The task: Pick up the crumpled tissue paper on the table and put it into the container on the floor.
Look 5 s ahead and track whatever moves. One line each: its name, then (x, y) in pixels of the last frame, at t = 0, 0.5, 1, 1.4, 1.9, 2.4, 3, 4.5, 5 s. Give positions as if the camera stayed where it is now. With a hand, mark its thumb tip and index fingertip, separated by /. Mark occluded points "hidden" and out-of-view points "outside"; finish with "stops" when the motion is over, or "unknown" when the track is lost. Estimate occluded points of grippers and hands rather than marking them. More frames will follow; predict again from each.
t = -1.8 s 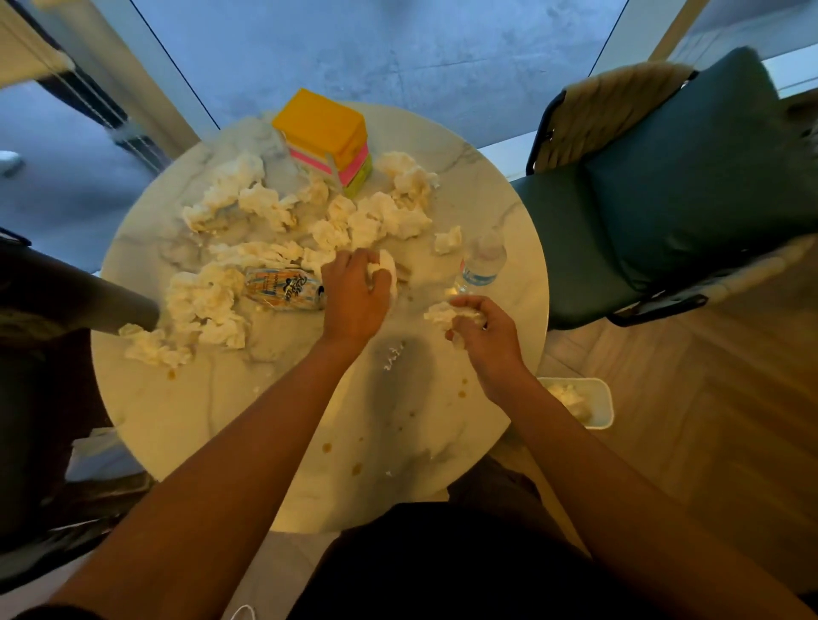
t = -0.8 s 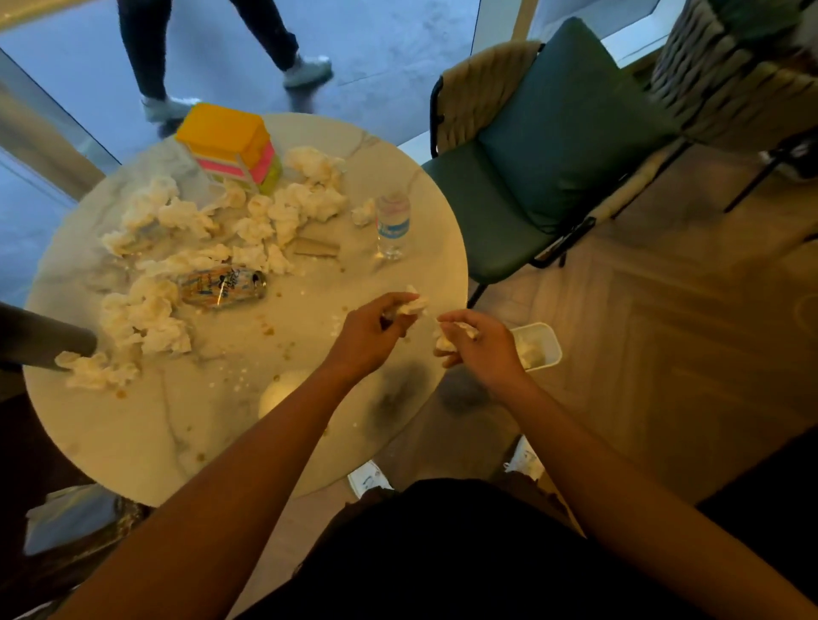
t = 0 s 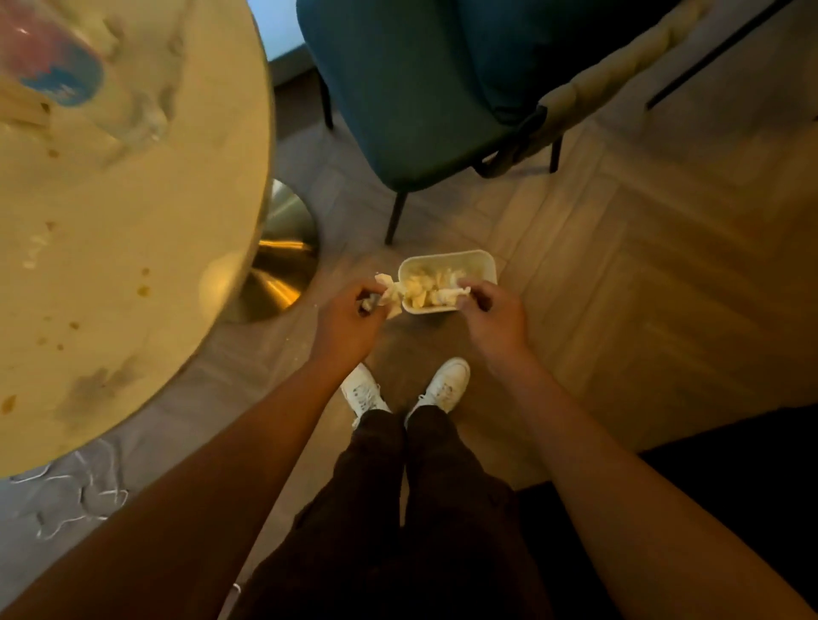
crumpled white tissue: (389, 293) (425, 282) hidden hidden hidden hidden hidden hidden hidden
left hand: (390, 303)/(386, 290) (432, 294)/(428, 287) (429, 298)/(435, 296) (428, 284)/(435, 277) (410, 254)/(418, 245) (123, 314)/(130, 298) outside outside outside
right hand: (459, 296)/(455, 278) (459, 291)/(458, 285) (452, 297)/(446, 298) (462, 283)/(455, 278) (469, 264)/(461, 250) (235, 329)/(250, 303) outside outside outside

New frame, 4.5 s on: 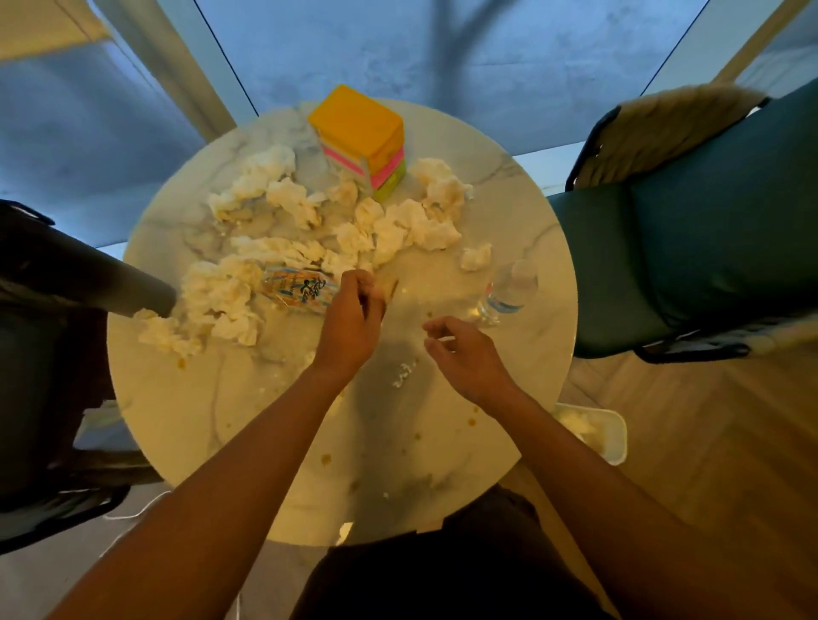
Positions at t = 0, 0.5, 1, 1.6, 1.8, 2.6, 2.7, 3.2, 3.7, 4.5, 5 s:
flat brown paper strip: (385, 293) (360, 354) (409, 356) (427, 341) (431, 359) (612, 468) (651, 477) (706, 488) (601, 438) (574, 437) hidden
small crumpled white tissue: (364, 282) (364, 282) (377, 289) (354, 303) (360, 357) (555, 446) (598, 452) (632, 457) (571, 437) hidden hidden
left hand: (378, 288)/(377, 286) (358, 351)/(362, 343) (363, 286)/(374, 270) (355, 315)/(356, 314) (365, 363)/(361, 354) (566, 455)/(557, 437) (608, 466)/(595, 447) (640, 465)/(633, 453) (572, 442)/(571, 434) (561, 439)/(564, 433) (660, 438)/(656, 435)
right hand: (429, 338)/(423, 329) (379, 350)/(378, 344) (434, 356)/(433, 350) (454, 349)/(451, 345) (460, 367)/(456, 363) (644, 477)/(647, 469) (685, 490)/(686, 480) (729, 494)/(725, 486) (616, 438)/(612, 434) (586, 440)/(577, 431) (725, 459)/(710, 446)

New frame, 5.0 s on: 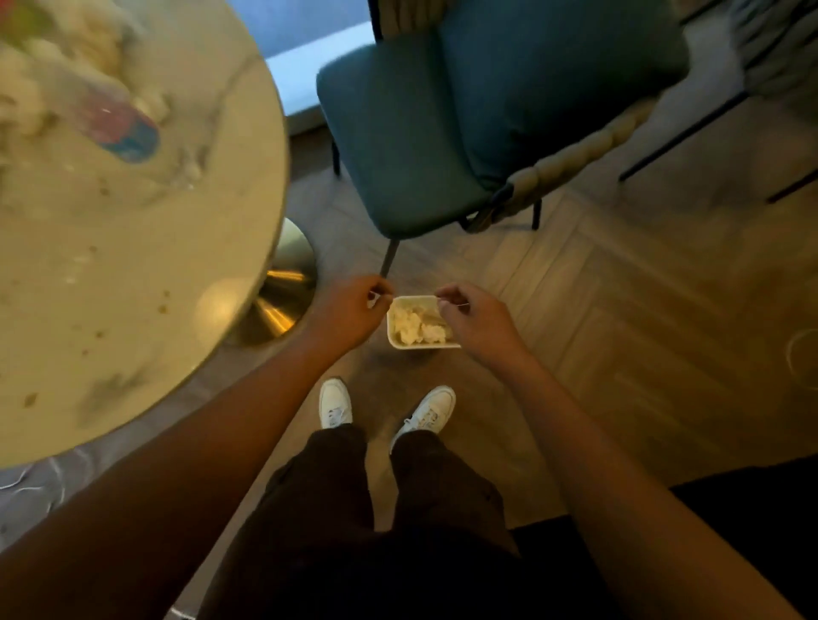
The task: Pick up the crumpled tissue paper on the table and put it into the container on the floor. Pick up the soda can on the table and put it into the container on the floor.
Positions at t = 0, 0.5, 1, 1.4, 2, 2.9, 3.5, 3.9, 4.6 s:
crushed soda can: outside outside outside outside outside outside (91, 323) (310, 336) (414, 326)
small white tissue scrap: hidden hidden hidden hidden outside outside (147, 325) (387, 341) (448, 317)
left hand: (392, 293)/(394, 292) (153, 294)/(161, 285) outside outside outside outside (75, 315)/(72, 261) (305, 336)/(291, 282) (414, 324)/(394, 307)
right hand: (442, 301)/(435, 291) (210, 292)/(198, 283) (23, 288)/outside (14, 221)/(4, 219) outside outside (161, 331)/(156, 325) (393, 350)/(395, 336) (451, 320)/(459, 318)

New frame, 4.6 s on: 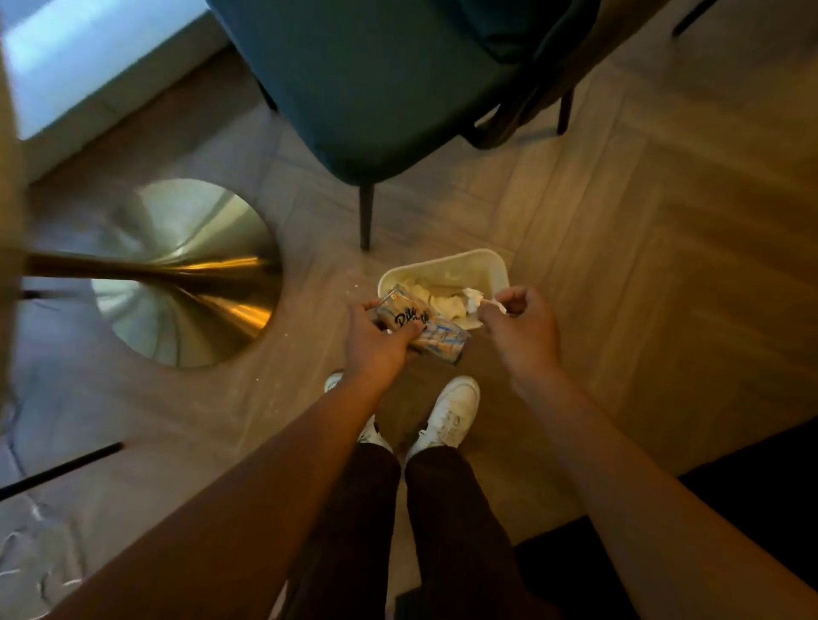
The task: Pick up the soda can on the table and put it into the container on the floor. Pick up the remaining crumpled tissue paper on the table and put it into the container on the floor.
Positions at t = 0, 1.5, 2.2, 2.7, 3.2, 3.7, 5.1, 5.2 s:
crushed soda can: (422, 325) (428, 290) stops
left hand: (422, 321)/(385, 299) (420, 302)/(419, 285) outside unknown
right hand: (482, 304)/(495, 300) (465, 295)/(457, 278) (45, 592)/(43, 495) unknown

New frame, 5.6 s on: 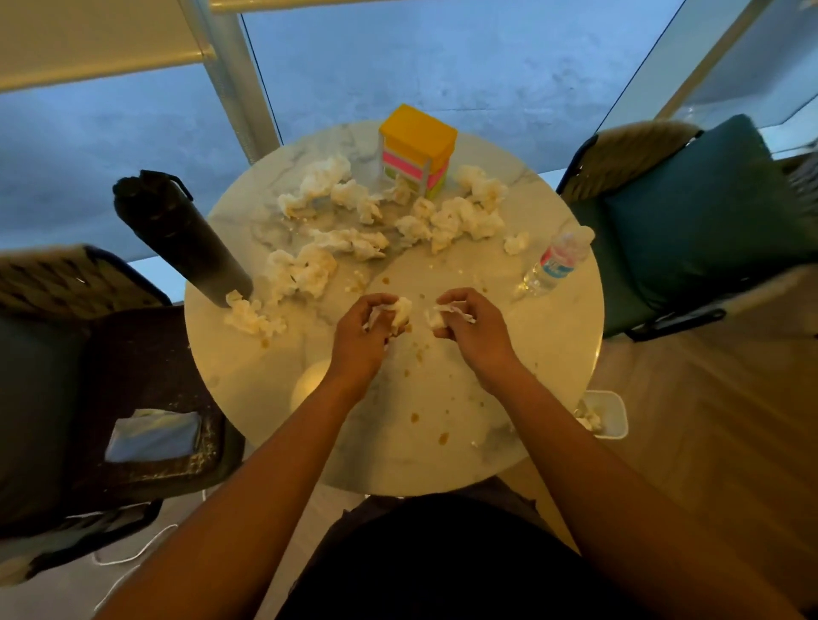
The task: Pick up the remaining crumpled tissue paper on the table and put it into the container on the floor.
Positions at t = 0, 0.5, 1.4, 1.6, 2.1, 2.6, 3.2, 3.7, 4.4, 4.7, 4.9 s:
crumpled white tissue: (438, 316) (550, 346) (733, 392) (699, 401) (601, 418) hidden hidden hidden hidden hidden hidden
crumpled white tissue: (397, 312) (513, 336) (670, 380) (639, 390) (581, 407) hidden hidden hidden hidden hidden hidden
left hand: (388, 310)/(395, 301) (514, 349)/(523, 326) (678, 377)/(672, 367) (642, 389)/(643, 385) (590, 409)/(580, 402) (589, 418)/(590, 412) (659, 383)/(662, 376) (591, 377)/(597, 365) (421, 359)/(424, 348) (343, 348)/(344, 337) (306, 340)/(302, 331)
right hand: (445, 311)/(437, 306) (554, 358)/(553, 339) (746, 395)/(740, 387) (703, 406)/(708, 400) (606, 420)/(606, 416) (611, 422)/(608, 412) (723, 402)/(711, 393) (648, 394)/(634, 381) (486, 339)/(474, 329) (421, 316)/(409, 312) (391, 316)/(381, 313)

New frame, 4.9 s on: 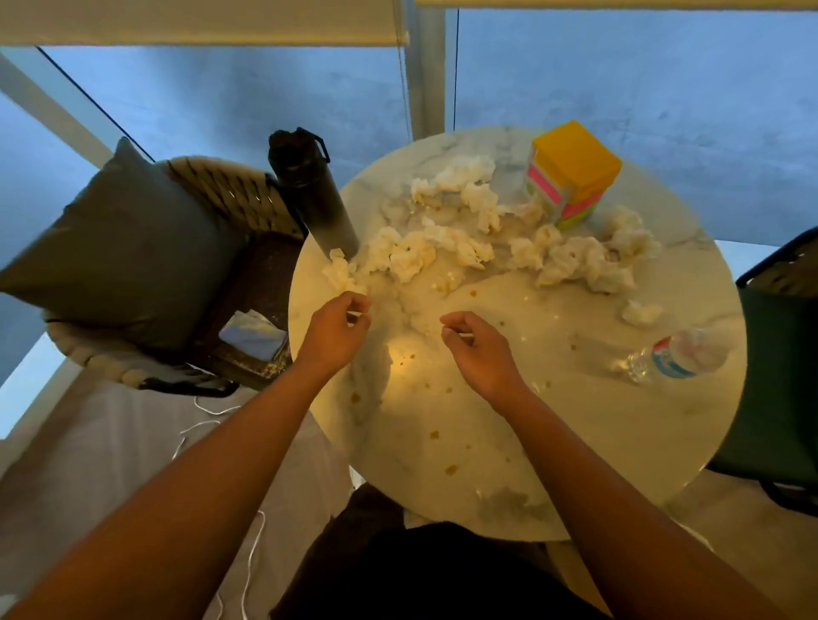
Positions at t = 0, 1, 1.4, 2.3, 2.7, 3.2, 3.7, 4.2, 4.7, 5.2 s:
crumpled white tissue: (339, 271) (379, 275) (413, 293) (475, 383) (576, 489) outside outside (760, 617) (670, 553) hidden
small crumpled white tissue: (355, 286) (358, 289) (360, 290) (433, 344) (512, 436) (636, 565) (746, 603) (730, 580) (655, 548) hidden
left hand: (367, 316)/(369, 307) (362, 276)/(364, 262) (357, 301)/(368, 282) (429, 356)/(439, 340) (512, 446)/(527, 435) (648, 582)/(649, 556) (759, 618)/(756, 598) (740, 583)/(734, 574) (659, 550)/(654, 540) (697, 550)/(699, 546)
right hand: (450, 330)/(443, 323) (363, 268)/(380, 256) (404, 291)/(408, 279) (460, 377)/(460, 355) (556, 482)/(573, 480) outside outside outside (680, 559)/(684, 554) (730, 578)/(725, 568)

